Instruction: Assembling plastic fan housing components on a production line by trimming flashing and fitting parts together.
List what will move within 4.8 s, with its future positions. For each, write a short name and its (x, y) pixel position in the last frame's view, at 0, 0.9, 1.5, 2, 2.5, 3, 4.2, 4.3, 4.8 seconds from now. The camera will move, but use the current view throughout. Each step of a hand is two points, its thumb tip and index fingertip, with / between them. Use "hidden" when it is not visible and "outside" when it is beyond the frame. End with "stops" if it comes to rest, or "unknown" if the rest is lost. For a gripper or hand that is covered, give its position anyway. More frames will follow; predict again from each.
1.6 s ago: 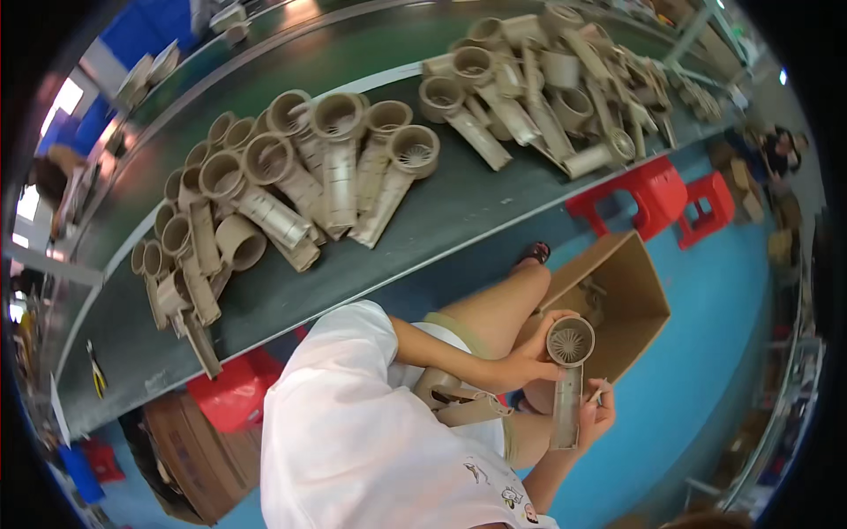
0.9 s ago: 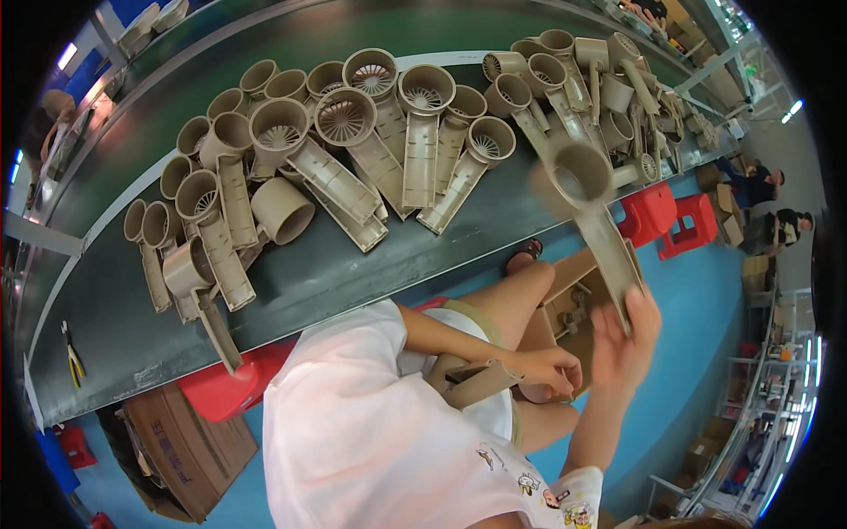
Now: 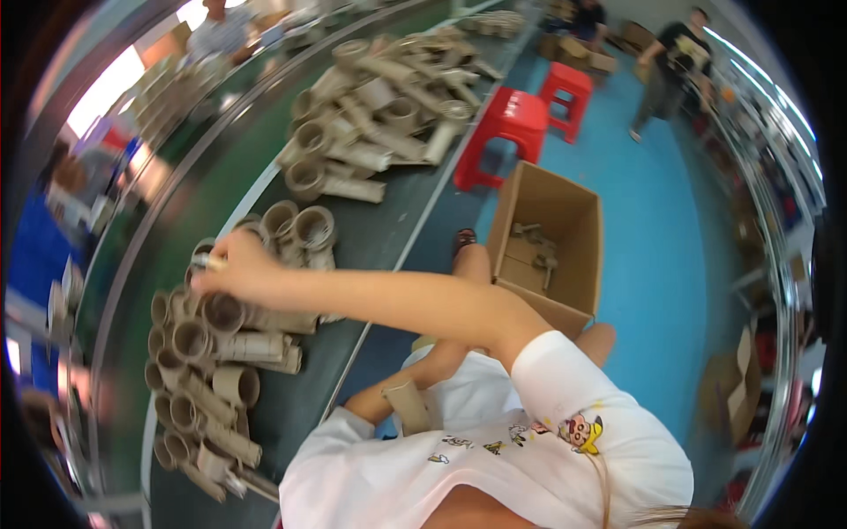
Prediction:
beige plastic fan housing: (409, 406) (500, 378) (603, 278) (584, 292) (595, 295) (619, 337) (572, 376) (571, 362) (545, 339)
beige plastic fan housing: (462, 392) (462, 392) (576, 287) (560, 282) (543, 290) (537, 313) (542, 310) (541, 307) (531, 285)
small trimming knife with yellowish handle: (209, 262) (563, 325) hidden hidden (653, 300) hidden (617, 340) (613, 338) (598, 342)
left hand: (486, 336)/(495, 333) (564, 346)/(563, 352) (517, 251)/(534, 273) (585, 284)/(596, 291) (595, 303)/(586, 274) (586, 310)/(585, 298) (591, 298)/(597, 297) (582, 288)/(592, 306) (552, 277)/(586, 297)
right hand: (200, 283)/(215, 280) (532, 363)/(537, 321) (603, 291)/(618, 281) (572, 340)/(578, 330) (626, 289)/(648, 277) (653, 312)/(637, 294) (603, 334)/(592, 338) (607, 332)/(593, 336) (614, 338)/(589, 335)

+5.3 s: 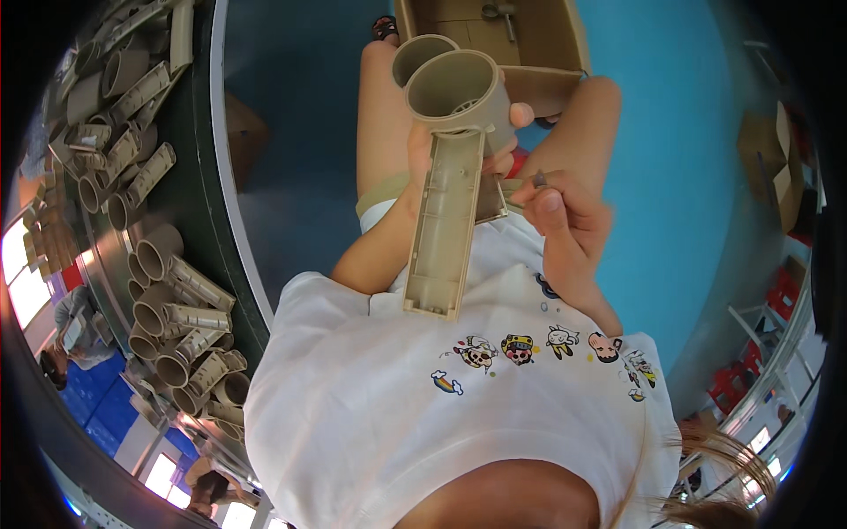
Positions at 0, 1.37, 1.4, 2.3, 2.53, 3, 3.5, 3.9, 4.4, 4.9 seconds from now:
beige plastic fan housing: (454, 148) (501, 223) (502, 224) (501, 237) (507, 245) (497, 262) (494, 260) stops
beige plastic fan housing: (421, 60) (463, 103) (465, 103) (462, 112) (466, 119) (453, 130) (448, 128) (447, 130) stops
small trimming knife with yellowish handle: (536, 183) (550, 215) (550, 218) (556, 234) (557, 242) (550, 257) stops
left hand: (431, 77)/(499, 82) (454, 148)/(537, 113) (456, 151)/(539, 116) (478, 157)/(553, 149) (458, 181)/(552, 147) (447, 209)/(540, 152) (450, 178)/(542, 151) (448, 163)/(540, 150) (457, 182)/(535, 151) (464, 248)/(542, 163)
right hand: (558, 189)/(526, 198) (566, 229)/(569, 207) (567, 230)/(571, 210) (564, 244)/(573, 230) (560, 246)/(572, 236) (558, 255)/(568, 255) (559, 254)/(566, 255) (556, 254)/(567, 253) (556, 252)/(565, 254) (554, 255)/(564, 259)

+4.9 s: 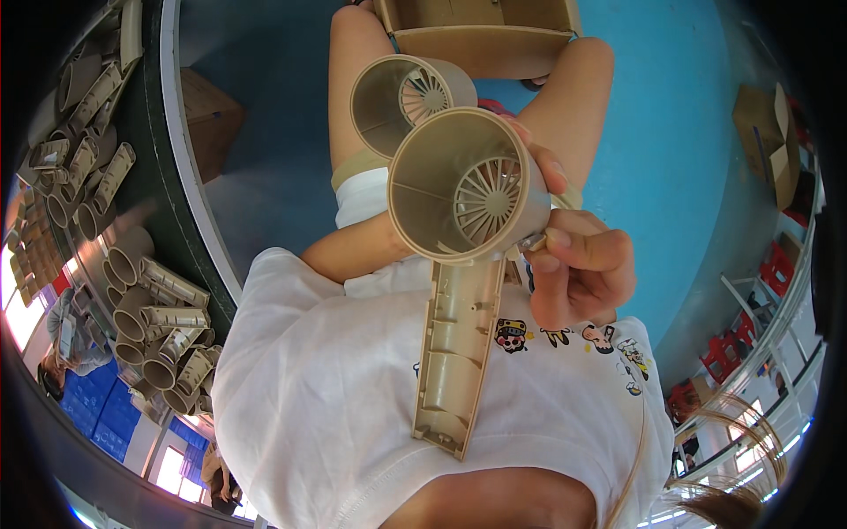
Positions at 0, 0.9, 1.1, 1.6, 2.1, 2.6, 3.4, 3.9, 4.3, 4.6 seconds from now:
beige plastic fan housing: (468, 254) (464, 258) (463, 258) (459, 260) (458, 260) (462, 257) (469, 216) (478, 232) (476, 237) (475, 240)
beige plastic fan housing: (404, 99) (391, 104) (390, 106) (384, 107) (383, 108) (392, 100) (396, 77) (403, 84) stops
small trimming knife with yellowish handle: (536, 242) (532, 247) (530, 248) (530, 249) (529, 251) (544, 251) (555, 199) (549, 225) (545, 229) (544, 232)
left hand: (437, 235)/(529, 130) (418, 176)/(504, 118) (416, 171)/(510, 119) (414, 169)/(509, 121) (407, 185)/(513, 133) (409, 173)/(514, 120) (419, 167)/(521, 120) (433, 206)/(525, 113) (438, 168)/(534, 132) (426, 213)/(531, 129)

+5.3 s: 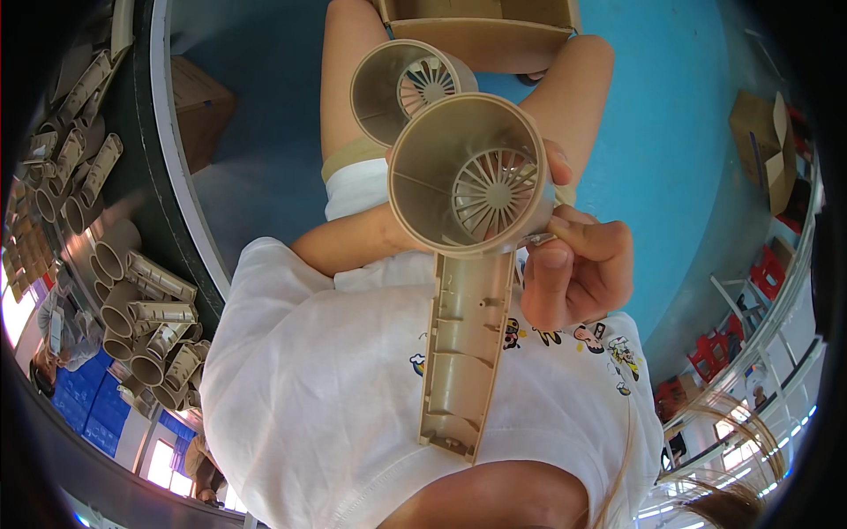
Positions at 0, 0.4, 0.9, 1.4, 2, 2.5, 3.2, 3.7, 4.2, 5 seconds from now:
beige plastic fan housing: (474, 247) (472, 248) (471, 251) (470, 251) (470, 253) (470, 253) (470, 255) (471, 256) (472, 251) (461, 188)
beige plastic fan housing: (402, 86) (403, 86) (401, 89) (399, 88) (400, 90) (401, 91) (401, 93) (402, 93) (406, 88) (380, 63)
small trimming knife with yellowish handle: (541, 238) (539, 241) (539, 244) (537, 244) (535, 246) (534, 247) (535, 250) (536, 252) (554, 259) (566, 127)
left hand: (438, 175)/(559, 150) (422, 143)/(526, 109) (420, 168)/(516, 106) (417, 171)/(524, 118) (397, 153)/(503, 87) (392, 150)/(515, 97) (383, 149)/(519, 112) (386, 146)/(521, 108) (424, 162)/(522, 115) (408, 147)/(484, 82)
right hand: (547, 234)/(552, 240) (542, 233)/(549, 241) (536, 240)/(549, 246) stops

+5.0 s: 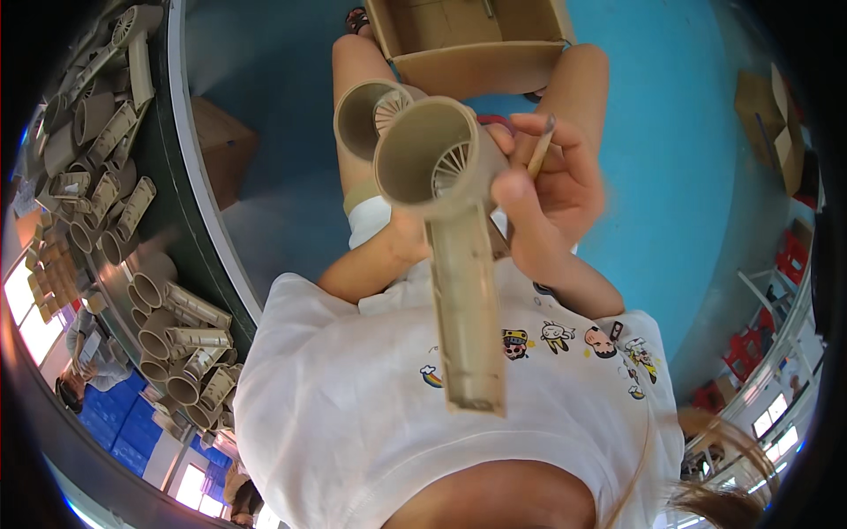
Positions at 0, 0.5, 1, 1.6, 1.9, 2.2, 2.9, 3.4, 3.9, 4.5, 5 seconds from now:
beige plastic fan housing: (453, 218) (453, 223) (499, 145) (479, 97) (478, 88) (450, 77) (309, 108) (116, 298) (156, 378) (159, 396) (175, 427)
beige plastic fan housing: (371, 116) (373, 120) (383, 130) (366, 118) (356, 112) (343, 118) (275, 190) (378, 236) (423, 225) stops
small trimming knife with yellowish handle: (540, 149) (592, 173) (596, 88) (650, 133) (613, 84) (600, 80) outside hidden hidden hidden hidden
left hand: (403, 187)/(463, 121) (408, 175)/(466, 117) (404, 127)/(441, 94) (369, 90)/(421, 86) (363, 95)/(397, 93) (345, 98)/(365, 100) (278, 161)/(295, 187) (353, 193)/(364, 185) (435, 202)/(436, 194) (431, 200)/(435, 194) (431, 196)/(434, 188)
right hand: (493, 175)/(515, 116) (518, 198)/(554, 153) (563, 86)/(551, 103) (633, 140)/(612, 155) (604, 88)/(606, 114) (587, 84)/(591, 105) outside/(513, 40) (243, 330)/(241, 343) (210, 347)/(206, 356) (191, 359)/(187, 371) (178, 385)/(174, 406)

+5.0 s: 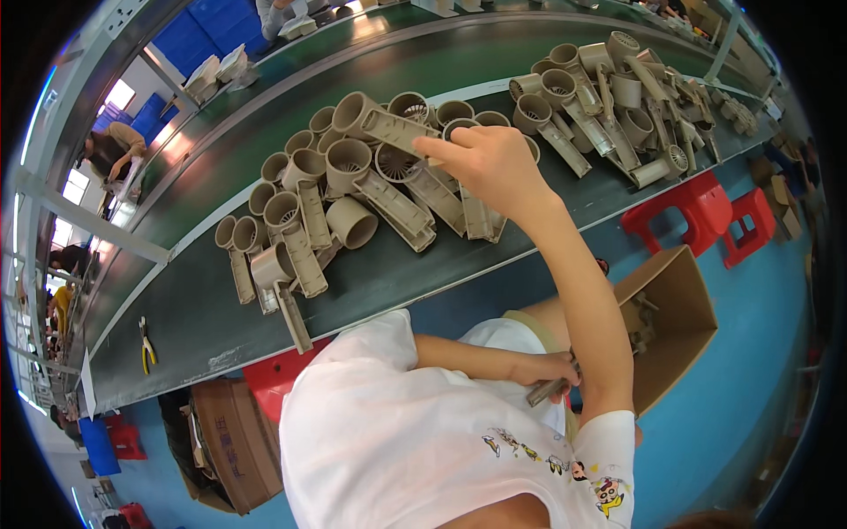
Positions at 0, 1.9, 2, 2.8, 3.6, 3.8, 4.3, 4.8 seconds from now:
beige plastic fan housing: (552, 385) (663, 385) (663, 384) (653, 387) (652, 118) (662, 30) (646, 21) (665, 62)
small trimming knife with yellowish handle: hidden (691, 406) (690, 406) (687, 416) (672, 404) (671, 409) (653, 421) (657, 414)
left hand: (580, 382)/(577, 382) (670, 368)/(651, 409) (670, 371)/(650, 410) (639, 393)/(655, 375) (662, 149)/(655, 113) (672, 55)/(662, 35) (671, 55)/(669, 52) (670, 78)/(660, 69)
right hand: (451, 164)/(431, 148) (684, 404)/(685, 384) (682, 402)/(685, 384) (680, 411)/(680, 399) (670, 393)/(665, 389) (669, 386)/(662, 383) (651, 414)/(645, 413) (651, 407)/(646, 405)

